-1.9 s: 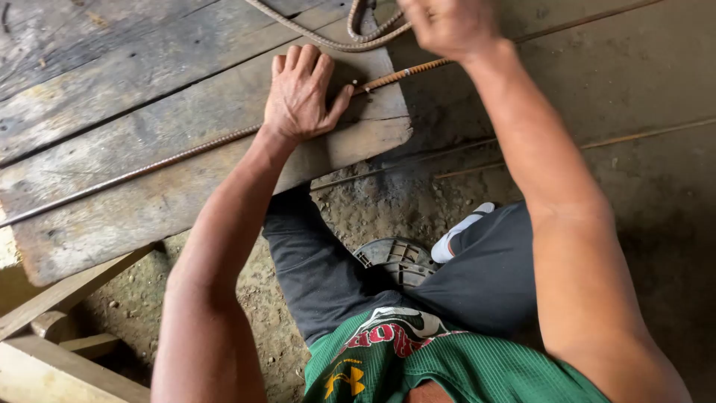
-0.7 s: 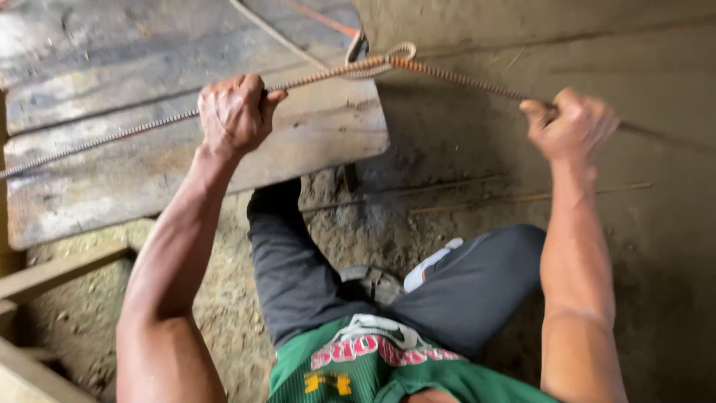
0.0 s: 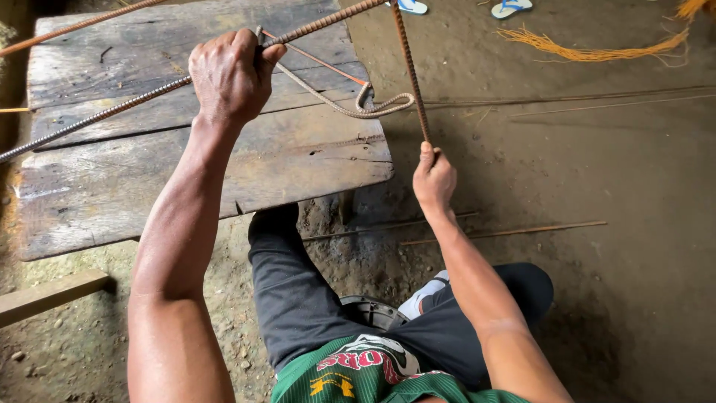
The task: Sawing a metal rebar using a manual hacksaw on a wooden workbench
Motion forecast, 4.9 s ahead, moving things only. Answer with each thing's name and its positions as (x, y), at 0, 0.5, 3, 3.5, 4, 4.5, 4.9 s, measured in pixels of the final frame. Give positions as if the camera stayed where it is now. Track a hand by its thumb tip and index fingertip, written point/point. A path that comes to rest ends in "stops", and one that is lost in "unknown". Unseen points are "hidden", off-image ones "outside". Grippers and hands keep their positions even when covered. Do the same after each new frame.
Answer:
long ribbed rebar: (179, 84) (176, 97) hidden (301, 130) stops
short rusty rebar piece: (428, 146) (384, 168) hidden hidden (494, 241) (464, 250) (458, 246)
short rusty rebar piece: (503, 233) (503, 233) (503, 233) (503, 233) (495, 222) (461, 232) (464, 226)
left hand: (284, 43)/(248, 59) (286, 60)/(249, 74) (99, 240)/(105, 243) (386, 252)/(380, 252) (391, 269)/(382, 268) (394, 258)/(396, 251) (380, 278)/(381, 267)
right hand: (425, 146)/(425, 161) (380, 174)/(374, 185) (459, 245)/(458, 233) (465, 244)/(458, 234) (458, 250)/(453, 246) (440, 262)/(432, 259) (479, 249)/(457, 253)

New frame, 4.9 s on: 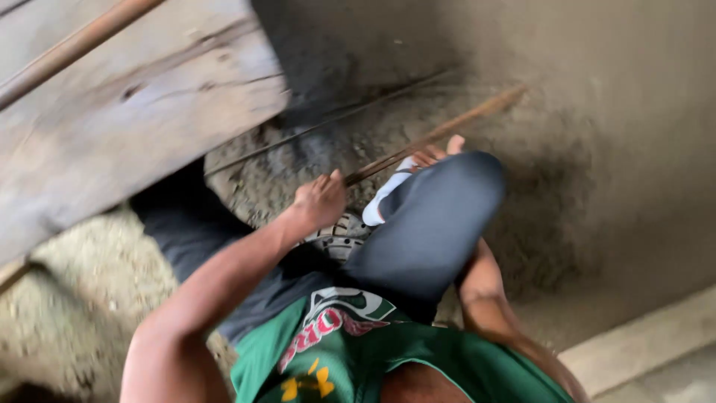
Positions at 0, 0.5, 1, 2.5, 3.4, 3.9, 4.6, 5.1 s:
grey rebar length: (330, 121) (330, 121) (330, 121) (351, 107) (321, 134) (337, 151) (426, 241) (165, 237)
short rusty rebar piece: (431, 137) (457, 134) (541, 120) (590, 116) stops
short rusty rebar piece: (431, 142) (466, 134) (552, 117) (607, 145) stops
left hand: (340, 194)/(338, 180) (340, 201)/(323, 201) (467, 127)/(460, 123) (285, 150)/(285, 146) (282, 154)/(282, 154) (317, 173)/(308, 182) (364, 226)/(345, 223) (90, 312)/(58, 294)
right hand: (457, 137)/(429, 150) (448, 129)/(440, 133) (539, 114)/(526, 120) (388, 133)/(389, 138) (376, 151)/(377, 157) (372, 147)/(375, 157) (602, 325)/(583, 184) (302, 237)/(256, 206)

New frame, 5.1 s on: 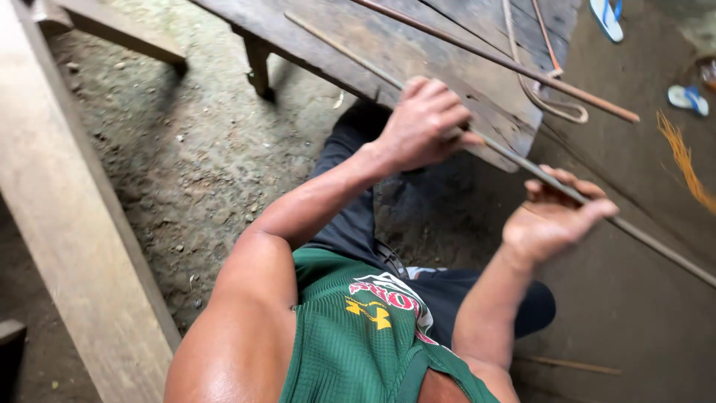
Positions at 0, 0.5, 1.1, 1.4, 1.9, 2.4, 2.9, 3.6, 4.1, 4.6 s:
long ribbed rebar: (481, 54) (481, 54) (481, 54) (481, 54) (486, 34) (521, 12) (416, 10) (409, 35) (518, 53) (567, 72)
grey rebar length: (509, 154) (455, 107) (466, 101) (468, 88) (418, 53) (418, 25) (396, 26) (430, 48) (403, 50) (424, 61)
left hand: (484, 144)/(461, 123) (426, 70)/(428, 64) (400, 46)/(410, 45) (395, 22)/(400, 29) (380, 10)/(404, 15) outside (388, 4)/(412, 8) (384, 9)/(419, 19) (381, 5)/(396, 47) (383, 10)/(398, 43)
right hand: (612, 210)/(582, 184) (474, 111)/(452, 101) (590, 160)/(594, 138) (607, 149)/(596, 115) (566, 122)/(556, 96) (582, 94)/(576, 62) (624, 134)/(655, 133) (626, 138)/(645, 143) (614, 161)/(638, 162) (590, 155)/(617, 163)

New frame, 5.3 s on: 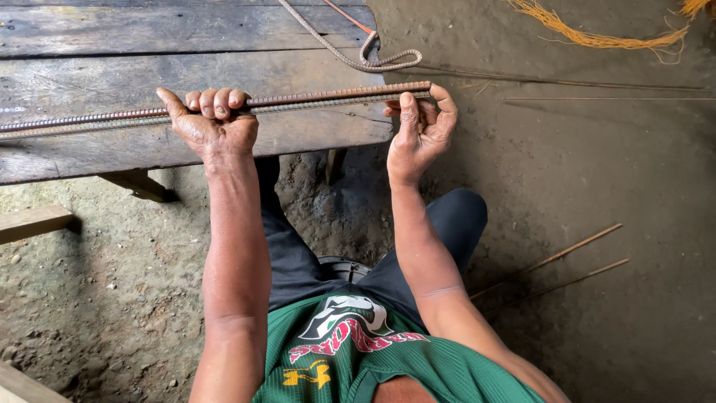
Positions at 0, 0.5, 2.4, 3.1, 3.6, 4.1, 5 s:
long ribbed rebar: (201, 107) (185, 113) (272, 126) (313, 119) (305, 93) (320, 99) (304, 108)
grey rebar length: (213, 115) (203, 120) (519, 127) (426, 122) (423, 100) (456, 113) (477, 105)
left hand: (158, 90)/(193, 108) (158, 92)/(195, 113) (323, 154)/(318, 118) (340, 132)/(303, 131) (412, 104)/(378, 93) (442, 112)/(414, 113) (459, 102)/(447, 110)
right hand: (408, 100)/(430, 93) (391, 109)/(416, 96) (627, 109)/(637, 129) (589, 94)/(589, 124) unknown

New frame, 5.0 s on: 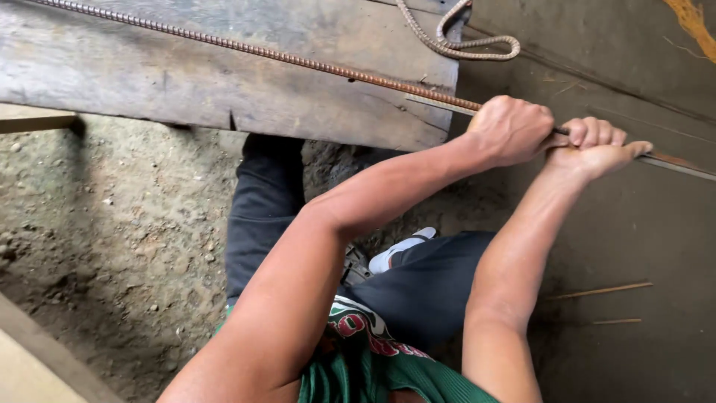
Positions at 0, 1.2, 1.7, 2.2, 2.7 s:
long ribbed rebar: (358, 75) (370, 85) (381, 86) (369, 72) (371, 72)
grey rebar length: (571, 139) (601, 135) stops
left hand: (549, 130)/(530, 133) (559, 124)/(552, 137) (579, 147)/(578, 121) (445, 101)/(444, 85) (461, 92)/(447, 91)
right hand: (652, 150)/(607, 154) (654, 145)/(615, 150) (652, 142)/(617, 145) stops

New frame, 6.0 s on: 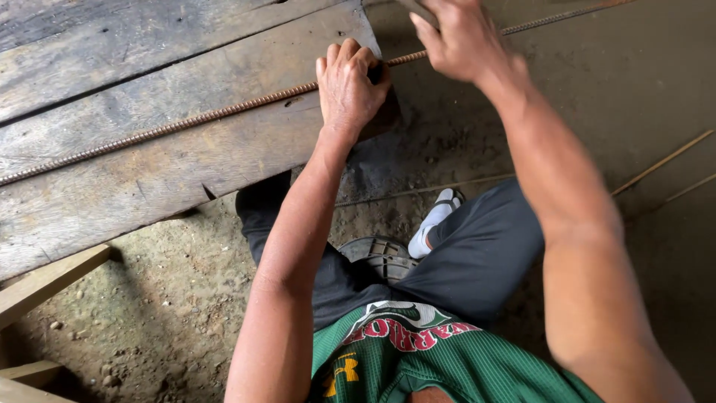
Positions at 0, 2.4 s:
long ribbed rebar: (296, 91) (311, 83)

